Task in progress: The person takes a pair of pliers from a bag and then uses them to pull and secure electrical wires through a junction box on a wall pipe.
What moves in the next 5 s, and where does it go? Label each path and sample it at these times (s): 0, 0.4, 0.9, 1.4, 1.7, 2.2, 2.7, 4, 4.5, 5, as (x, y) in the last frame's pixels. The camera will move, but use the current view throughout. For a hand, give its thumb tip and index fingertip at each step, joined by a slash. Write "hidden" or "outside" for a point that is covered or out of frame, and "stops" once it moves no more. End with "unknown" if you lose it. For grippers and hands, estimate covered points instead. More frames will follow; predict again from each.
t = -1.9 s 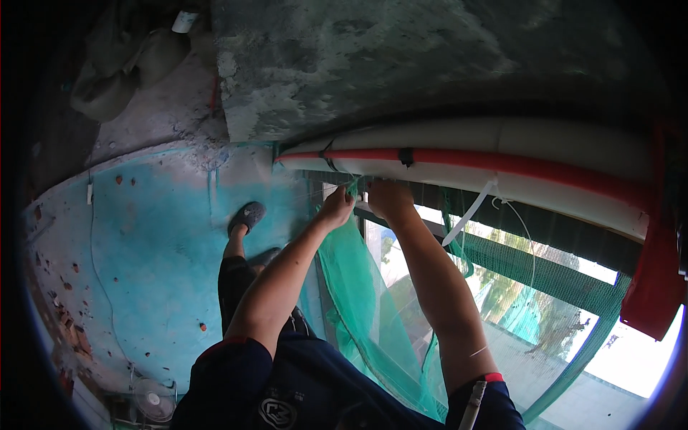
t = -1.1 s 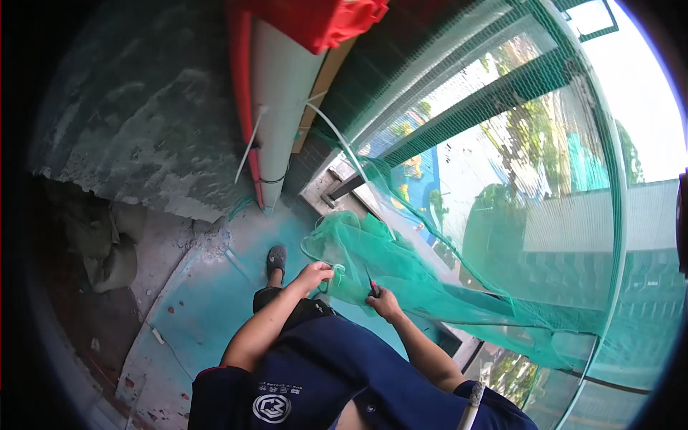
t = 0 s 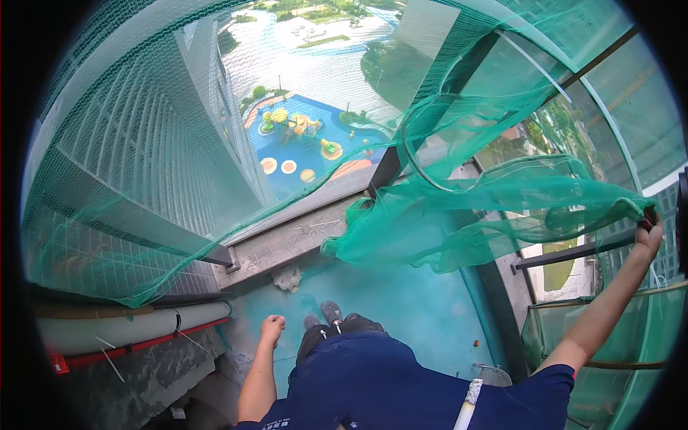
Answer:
green safety net: (484, 215) (471, 223) (475, 209) (444, 177) (424, 170) (449, 118) (265, 277) stops
red and black utility knife: (648, 218) (622, 217) (614, 166) (551, 119) hidden hidden hidden hidden hidden hidden
left hand: (284, 318)/(284, 320) (301, 317)/(301, 318) (283, 316)/(283, 317) (329, 337)/(330, 340) (320, 346)/(318, 351) (279, 339)/(279, 340) (176, 370)/(172, 366) unknown
right hand: (655, 204)/(651, 195) (623, 199)/(615, 193) (609, 146)/(606, 145) (551, 111)/(550, 110) (457, 185)/(458, 178) (397, 270)/(398, 270) (271, 286)/(272, 289) unknown

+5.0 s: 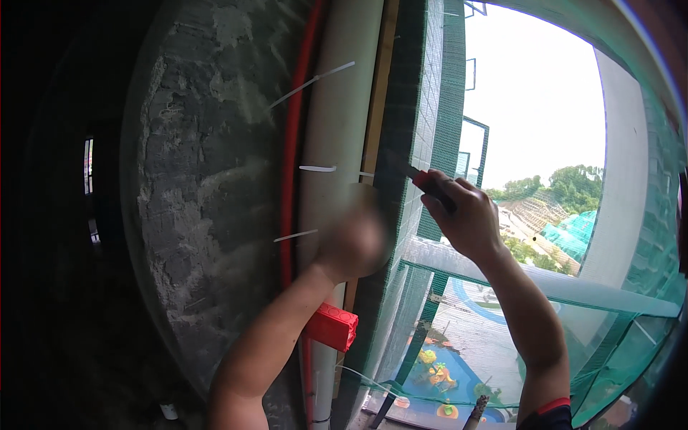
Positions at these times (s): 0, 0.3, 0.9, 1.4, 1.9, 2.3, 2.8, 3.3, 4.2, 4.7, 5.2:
green safety net: (607, 349) (607, 349) (607, 349) (607, 349) (607, 349) (607, 349) (607, 349) (607, 349) (574, 413) (622, 392) (637, 343)
red and black utility knife: (428, 185) (390, 203) (386, 193) (483, 210) (358, 393) (353, 373) outside (358, 334) hidden hidden hidden
long wooden batten: (372, 150) (372, 150) (372, 150) (372, 150) (372, 150) (372, 150) (372, 150) (354, 294) (460, 289) (604, 295) (622, 251)
left hand: (372, 231)/(374, 222) (369, 245)/(371, 235) (373, 245)/(377, 232) (362, 250)/(364, 238) (371, 244)/(372, 233) (371, 242)/(375, 230) (368, 240)/(371, 236) (361, 266)/(369, 249) (483, 262)/(461, 245) (584, 391)/(584, 382) outside/(569, 429)
right hand: (428, 195)/(432, 171) (399, 221)/(402, 198) (395, 208)/(401, 188) (480, 238)/(488, 216) (363, 401)/(359, 401) (351, 371)/(360, 382) outside (346, 333)/(354, 328) (411, 416)/(421, 408) outside outside

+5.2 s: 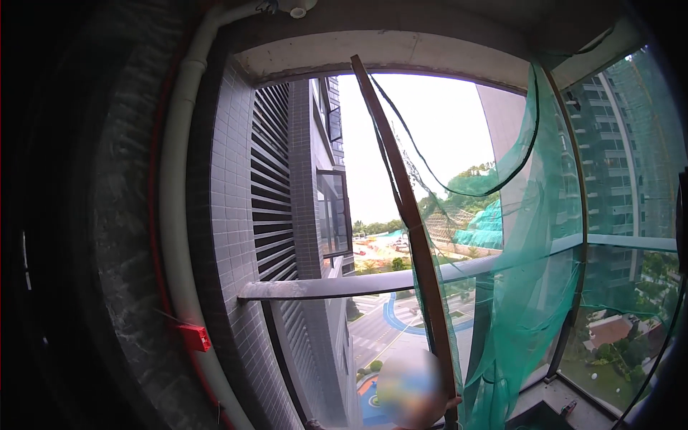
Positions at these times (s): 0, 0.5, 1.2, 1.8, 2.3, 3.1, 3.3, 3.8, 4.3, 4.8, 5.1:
green safety net: (516, 290) (524, 314) (516, 340) (494, 347) (479, 361) (546, 300) (557, 302) (533, 335) (512, 379) stops
long wooden batten: (414, 231) (498, 296) (528, 343) (540, 333) (538, 334) (552, 327) (566, 322) (571, 316) (574, 306) hidden hidden
left hand: (458, 394)/(457, 391) (496, 377)/(493, 366) (530, 379)/(529, 372) (549, 357)/(546, 354) (546, 354)/(543, 351) (554, 353)/(548, 347) (561, 354)/(554, 351) (565, 374)/(556, 371) outside outside outside

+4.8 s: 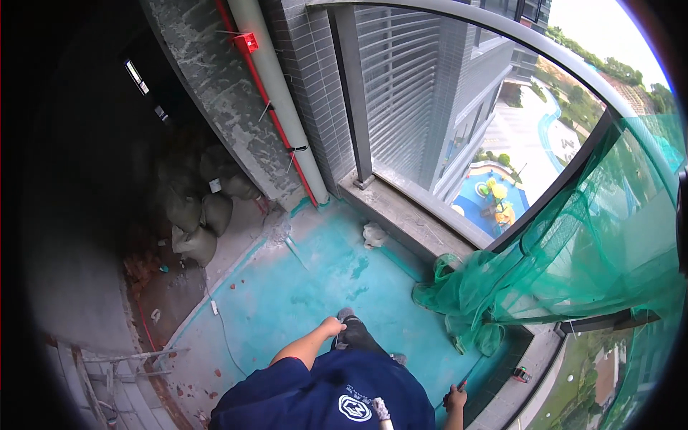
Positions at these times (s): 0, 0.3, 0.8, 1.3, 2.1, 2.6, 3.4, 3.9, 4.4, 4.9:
red and black utility knife: (460, 388) (448, 355) (397, 300) (279, 228) (225, 274) (204, 293) (201, 234) (216, 208) (234, 183) (266, 96)
white zip tie: (264, 112) (264, 112) (264, 112) (264, 112) (282, 100) (311, 115) (303, 157) (306, 136) (307, 146) (292, 129)
left hand: (346, 326)/(340, 328) (325, 314)/(324, 315) (274, 302)/(272, 306) (267, 235)/(281, 244) (189, 301)/(194, 300) (208, 286)/(212, 290) (206, 233)/(207, 236) (222, 244)/(222, 248) (240, 184)/(235, 190) (272, 95)/(273, 94)
right hand: (453, 385)/(453, 390) (445, 350)/(440, 358) (392, 303)/(394, 305) (276, 237)/(282, 234) (302, 99)/(310, 103) (378, 119)/(377, 123) (308, 156)/(308, 162) (327, 139)/(323, 144) (343, 146)/(338, 147) (316, 136)/(313, 140)

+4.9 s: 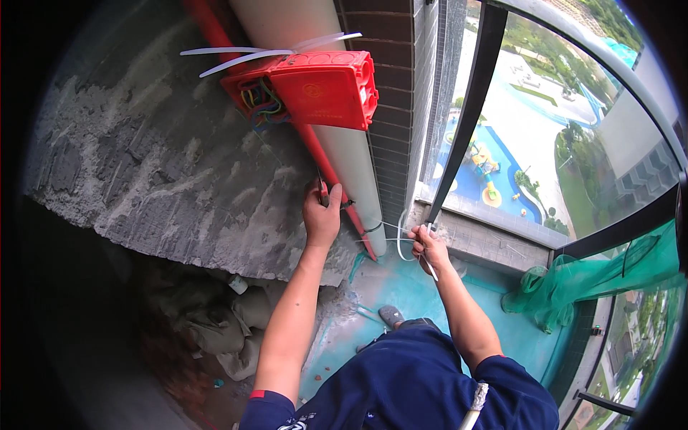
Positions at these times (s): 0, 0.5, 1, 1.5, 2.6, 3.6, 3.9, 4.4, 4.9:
red and black utility knife: (323, 190) (312, 194) (315, 200) (307, 202) (311, 180) (300, 360) (332, 340) (289, 358) (299, 365)
white zip tie: (414, 245) (454, 243) (447, 265) (356, 208) (542, 225) (264, 359) (305, 377) (276, 371) (284, 353)
left hand: (339, 187)/(331, 181) (332, 185)/(322, 183) (331, 176)/(328, 176) (279, 165)/(307, 168) (333, 172)/(321, 167) (305, 383)/(290, 364) (314, 371)/(316, 370) (279, 374)/(278, 374) (300, 378)/(297, 378)
right hand: (422, 226)/(415, 229) (478, 226)/(469, 226) (459, 243)/(454, 245) (355, 170)/(355, 174) (558, 210)/(551, 214) (267, 354)/(278, 361) (298, 345)/(298, 349) (397, 344)/(399, 344) (465, 374)/(465, 376)

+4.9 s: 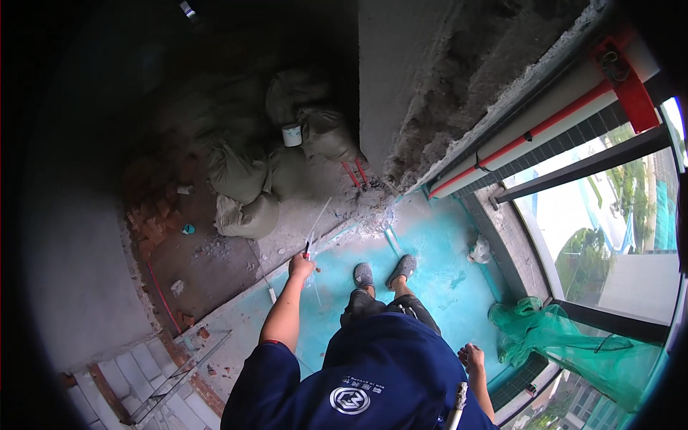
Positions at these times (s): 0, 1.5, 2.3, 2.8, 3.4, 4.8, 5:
red and black utility knife: (307, 250) (465, 286) (511, 278) (520, 253) stops
left hand: (314, 265)/(310, 263) (461, 280)/(463, 284) (385, 324)/(380, 328) (392, 351)/(384, 353) (375, 361)/(365, 357) (449, 313)/(450, 313) (449, 306)/(451, 304)
right hand: (469, 344)/(465, 346) (453, 291)/(436, 300) (507, 281)/(500, 289) (517, 262)/(521, 263) (535, 282)/(535, 281) (490, 277)/(483, 278) (494, 278)/(488, 279)

